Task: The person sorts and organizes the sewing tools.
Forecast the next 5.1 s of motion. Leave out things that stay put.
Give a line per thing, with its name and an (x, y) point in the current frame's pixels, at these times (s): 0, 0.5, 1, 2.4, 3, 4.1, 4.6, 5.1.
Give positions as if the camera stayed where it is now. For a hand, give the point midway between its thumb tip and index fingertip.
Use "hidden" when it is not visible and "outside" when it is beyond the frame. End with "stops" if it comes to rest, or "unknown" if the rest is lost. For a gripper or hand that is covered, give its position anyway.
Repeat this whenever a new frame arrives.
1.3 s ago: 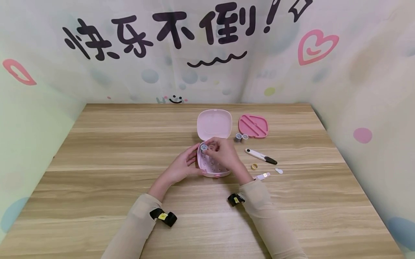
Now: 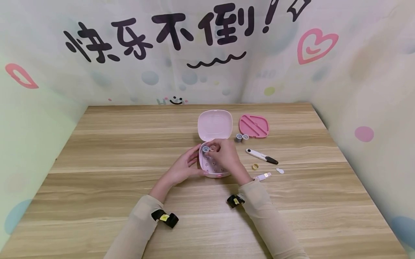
beige thread spool: (246, 138) (246, 138) hidden (246, 138) (246, 137) (234, 141) (228, 150) (227, 153)
right hand: (206, 150) (209, 148) (223, 143) (245, 137) (245, 137) (234, 142) (228, 150) (227, 153)

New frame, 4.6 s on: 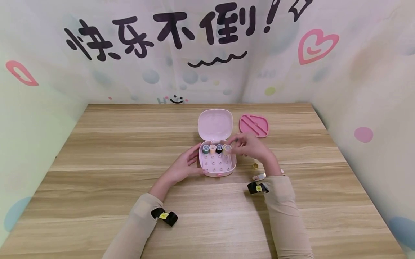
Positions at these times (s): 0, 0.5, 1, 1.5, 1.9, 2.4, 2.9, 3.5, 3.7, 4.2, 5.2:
right hand: (228, 149) (227, 152) (227, 153) (226, 154) (227, 153) (231, 147) (238, 137) (238, 136) (238, 136) (239, 134) (231, 139)

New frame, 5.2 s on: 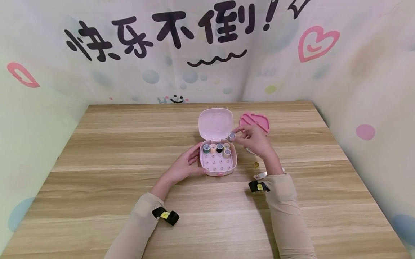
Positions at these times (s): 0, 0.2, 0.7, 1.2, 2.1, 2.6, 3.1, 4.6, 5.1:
gray thread spool: (232, 137) (229, 140) (222, 146) (221, 148) (221, 152) stops
right hand: (231, 138) (229, 140) (223, 147) (222, 149) (221, 152) (221, 152) (222, 153) (237, 140) (245, 136)

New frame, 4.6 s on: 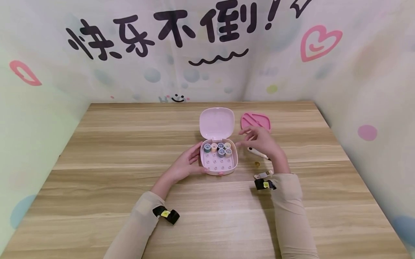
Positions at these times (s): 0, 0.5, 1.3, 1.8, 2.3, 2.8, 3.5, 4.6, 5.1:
pink divided tray: (255, 123) (255, 123) (255, 123) (255, 123) (256, 124) (255, 125) (256, 125) (258, 125) (254, 132)
right hand: (238, 139) (246, 136) (261, 129) (264, 128) (264, 126) (261, 125) (261, 125) (263, 125) (260, 132)

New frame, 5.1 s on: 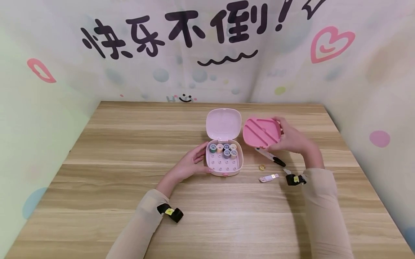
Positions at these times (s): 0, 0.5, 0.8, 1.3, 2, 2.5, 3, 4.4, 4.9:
pink divided tray: (262, 133) (259, 139) (257, 142) (250, 147) (236, 150) (230, 152) (226, 154) stops
right hand: (268, 133) (264, 139) (262, 142) (255, 146) (241, 150) (236, 152) (231, 154) (232, 154) (235, 152)

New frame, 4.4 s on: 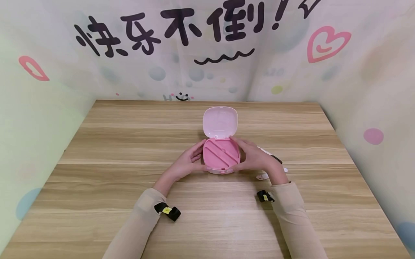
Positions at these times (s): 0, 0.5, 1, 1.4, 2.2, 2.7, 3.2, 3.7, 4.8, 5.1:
small white needle case: (263, 176) (263, 176) (263, 176) (263, 176) (263, 176) (265, 176) (264, 175) (258, 169) (231, 158) (223, 157)
right hand: (229, 153) (232, 151) (246, 148) (253, 156) (266, 173) (266, 176) (266, 177) (260, 171) (234, 161) (226, 161)

